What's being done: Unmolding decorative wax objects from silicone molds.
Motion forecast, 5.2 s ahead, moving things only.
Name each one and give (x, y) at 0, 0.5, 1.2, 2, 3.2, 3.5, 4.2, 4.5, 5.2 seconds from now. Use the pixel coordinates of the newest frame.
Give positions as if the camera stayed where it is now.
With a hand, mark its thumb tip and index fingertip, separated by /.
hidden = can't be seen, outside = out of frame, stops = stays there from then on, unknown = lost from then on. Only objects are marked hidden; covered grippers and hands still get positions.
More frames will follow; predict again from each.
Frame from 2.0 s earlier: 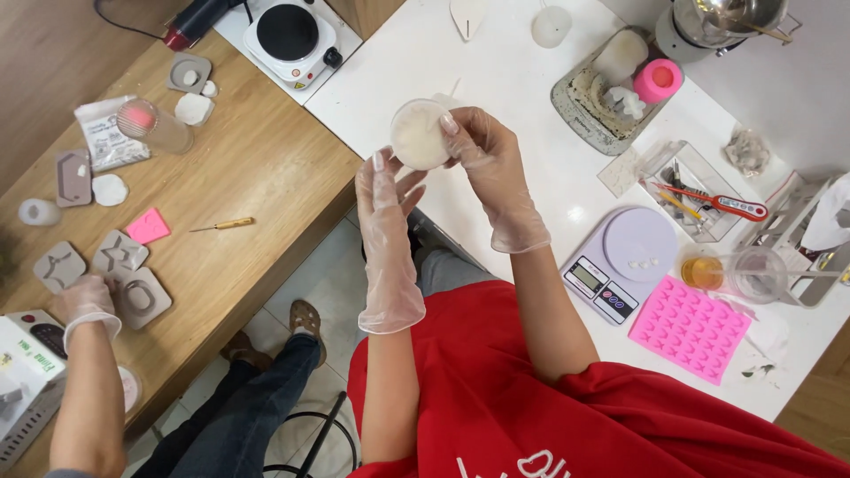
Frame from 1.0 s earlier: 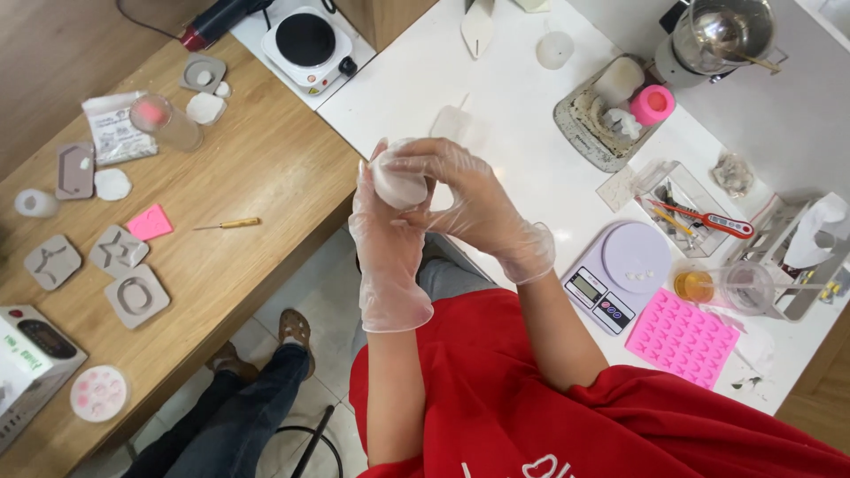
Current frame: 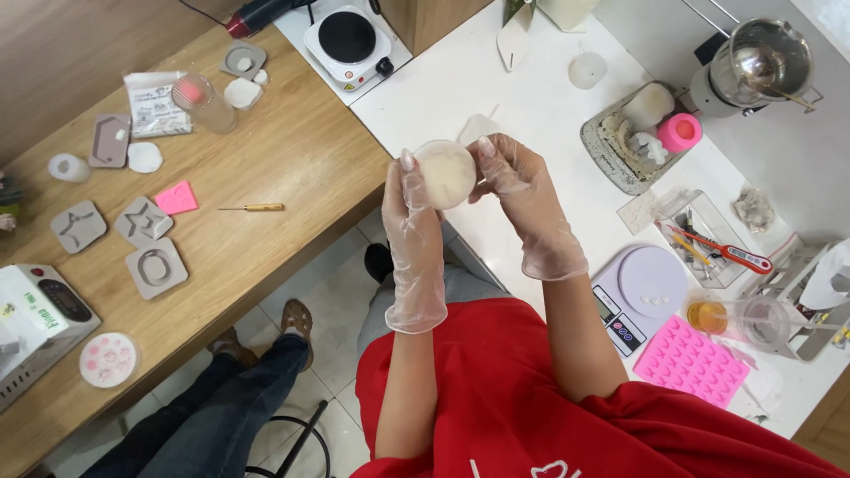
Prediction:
left hand: (408, 155)/(433, 163) (401, 157)/(434, 178) (418, 154)/(424, 166) (450, 166)/(431, 158) (461, 160)/(433, 145) (456, 157)/(432, 145) (466, 158)/(443, 144) (464, 157)/(445, 145) (409, 159)/(435, 150)
right hand: (479, 141)/(466, 157) (475, 150)/(464, 167) (452, 152)/(452, 169) (459, 148)/(455, 166) (475, 153)/(463, 177) (471, 154)/(461, 182) (488, 146)/(475, 181) stops

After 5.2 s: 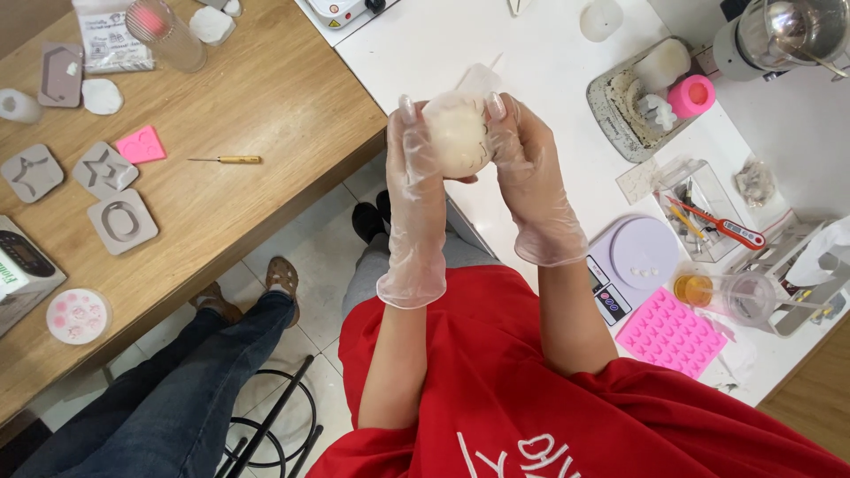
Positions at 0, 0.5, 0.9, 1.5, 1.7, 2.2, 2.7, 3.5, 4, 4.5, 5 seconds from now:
round translucent silicone flower mold: (456, 135) (464, 129) (473, 145) (469, 148) (471, 150) (474, 152) (479, 158) (487, 160) (476, 141) stops
cream wax daisy flower: (457, 137) (464, 129) (472, 150) (468, 153) (469, 154) (472, 156) (478, 162) (485, 163) (475, 146) (473, 144) (479, 138)
left hand: (409, 107)/(437, 99) (417, 109)/(452, 137) (438, 119)/(450, 154) (439, 122)/(445, 163) (440, 122)/(448, 165) (443, 122)/(453, 168) (454, 127)/(459, 170) (464, 128)/(473, 167) (450, 122)/(468, 153) (439, 128)/(459, 130) (453, 129)/(461, 158)
right hand: (493, 101)/(482, 138) (506, 94)/(489, 131) (448, 133)/(461, 129) (451, 137)/(465, 134) (457, 139)/(470, 139) (466, 141)/(483, 148) (467, 149)/(482, 144) (479, 146)/(489, 148) (474, 115)/(482, 132) (476, 112)/(469, 102) (470, 154)/(498, 112)

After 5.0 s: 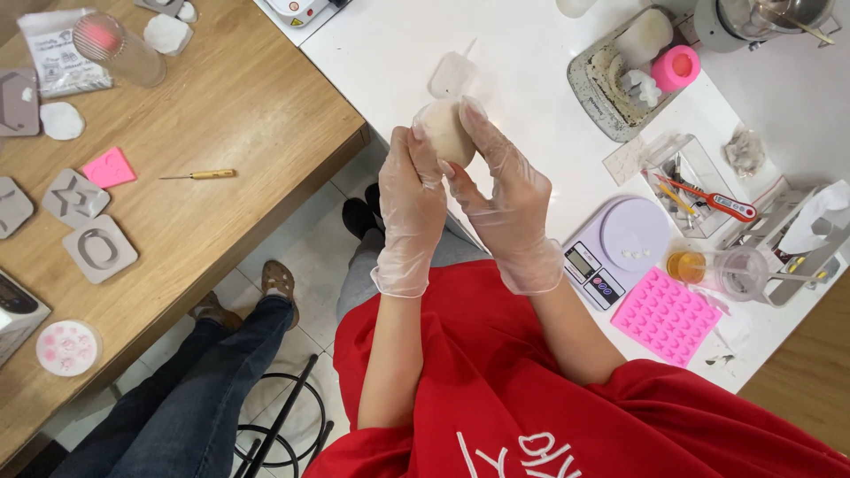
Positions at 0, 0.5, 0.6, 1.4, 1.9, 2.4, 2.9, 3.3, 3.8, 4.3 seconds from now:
round translucent silicone flower mold: (445, 134) (443, 134) (442, 135) (447, 135) (449, 136) (470, 131) (468, 131) (470, 130) (479, 133) (481, 121)
cream wax daisy flower: (448, 135) (446, 134) (445, 135) (452, 135) (452, 134) (471, 132) (469, 132) (472, 130) (481, 132) (481, 120)
left hand: (419, 129)/(432, 156) (424, 134)/(439, 162) (424, 133)/(437, 163) (443, 127)/(442, 158) (432, 132)/(433, 154) (441, 124)/(456, 141) (429, 129)/(450, 121) (434, 126)/(464, 140) (459, 133)/(474, 156) (464, 136)/(478, 138)
right hand: (440, 153)/(464, 108) (438, 158)/(466, 107) (439, 160)/(464, 108) (448, 151)/(462, 119) (451, 151)/(475, 113) (496, 136)/(478, 151) (502, 135)/(483, 148) (502, 137)/(485, 153) (509, 136)/(493, 154) (505, 142)/(484, 150)

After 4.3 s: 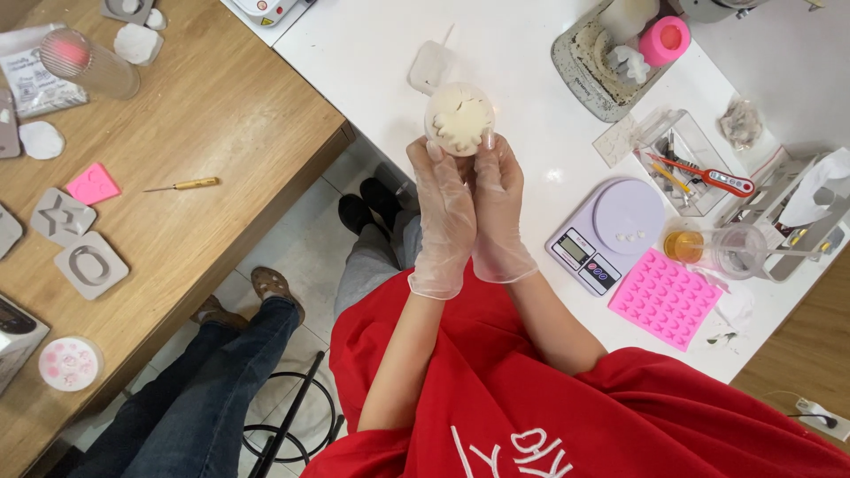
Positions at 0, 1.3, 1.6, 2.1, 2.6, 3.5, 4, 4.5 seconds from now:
round translucent silicone flower mold: (460, 119) (456, 159) (452, 160) (455, 160) (439, 146) (430, 135) (442, 123) (461, 153)
cream wax daisy flower: (460, 118) (455, 160) (451, 161) (455, 161) (440, 148) (430, 155) (442, 162) (435, 191)
left hand: (440, 139)/(457, 138) (416, 135)/(459, 163) (407, 132)/(459, 160) (411, 135)/(457, 166) (400, 130)/(419, 125) (392, 120)/(415, 101) (386, 122)/(426, 85) (368, 136)/(442, 117)
right hand: (487, 138)/(467, 147) (483, 107)/(469, 149) (480, 109)/(464, 151) (480, 114)/(464, 154) (483, 112)/(457, 124) (437, 161)/(438, 145) (453, 181)/(460, 162) (437, 233)/(426, 125)

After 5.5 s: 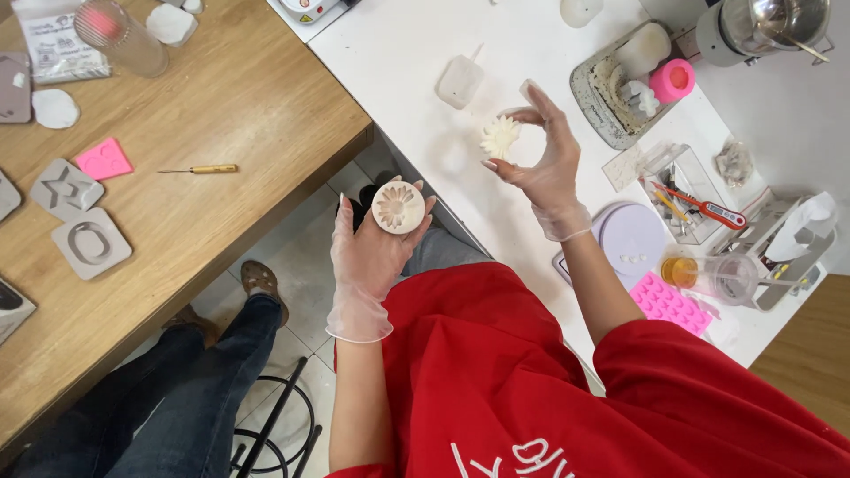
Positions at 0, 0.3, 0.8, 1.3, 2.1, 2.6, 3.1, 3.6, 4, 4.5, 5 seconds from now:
round translucent silicone flower mold: (398, 207) (417, 195) (440, 186) (463, 193) (465, 167) (451, 170) (459, 164) (450, 170) (440, 192) (412, 188) (394, 230)
cream wax daisy flower: (499, 137) (493, 153) (490, 144) (496, 141) stops
small wax petal fragment: (413, 212) (430, 202) (454, 192) (474, 210) (466, 191) (452, 191) (452, 195) (453, 200) (454, 203) (423, 173) (396, 215)
left hand: (344, 197)/(400, 175) (366, 180)/(417, 166) (414, 178)/(436, 154) (479, 229)/(460, 180) (460, 168)/(465, 191) (437, 163)/(445, 195) (450, 170)/(451, 173) (445, 167)/(450, 171) (428, 170)/(442, 176) (422, 184)/(422, 177) (361, 210)/(377, 197)
right hand: (478, 168)/(530, 84) (477, 166)/(516, 120) (486, 151)/(500, 133) (458, 175)/(463, 170) (472, 163)/(478, 202) (466, 174)/(471, 215) (462, 175)/(469, 190) (466, 170)/(461, 151) (449, 172)/(438, 155) (435, 193)/(435, 159) (405, 236)/(405, 211)

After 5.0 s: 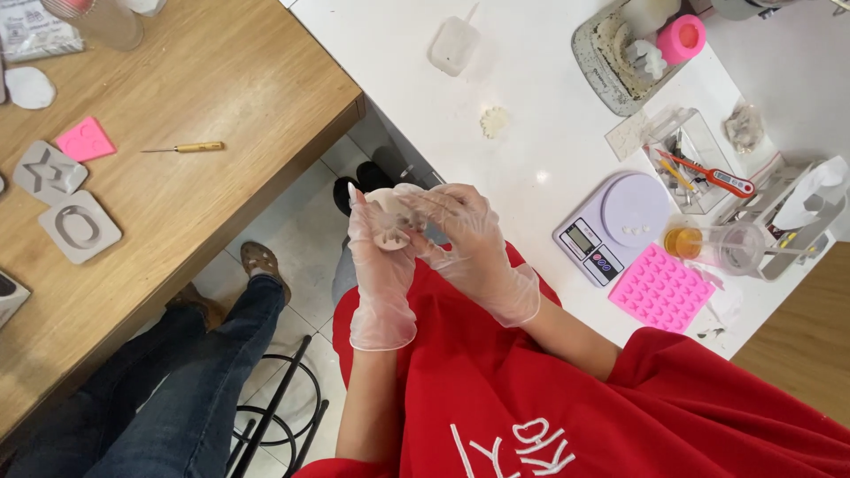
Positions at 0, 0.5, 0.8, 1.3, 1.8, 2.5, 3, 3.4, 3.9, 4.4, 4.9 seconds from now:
round translucent silicone flower mold: (390, 219) (416, 211) (425, 210) (429, 201) (414, 213) (430, 211) (434, 211) (432, 214) (432, 215) stops
small wax petal fragment: (392, 203) (421, 194) (432, 192) (463, 169) (507, 169) (499, 149) stops
left hand: (355, 198)/(372, 184) (359, 182)/(430, 194) (382, 180)/(427, 193) (375, 172)/(441, 178) (374, 180)/(422, 193) (398, 172)/(435, 194) (404, 174)/(442, 199) (401, 177)/(438, 199) (400, 178)/(436, 201) (399, 182)/(435, 203) (401, 185)/(433, 207)
right hand: (401, 226)/(401, 201) (411, 212)/(428, 176) (422, 203)/(439, 177) (462, 165)/(462, 158) (506, 167)/(504, 159) (500, 161)/(511, 133) (504, 150)/(508, 142) (505, 161)/(510, 143) (490, 156)/(500, 139) (486, 155)/(498, 142) (490, 155)/(504, 149)

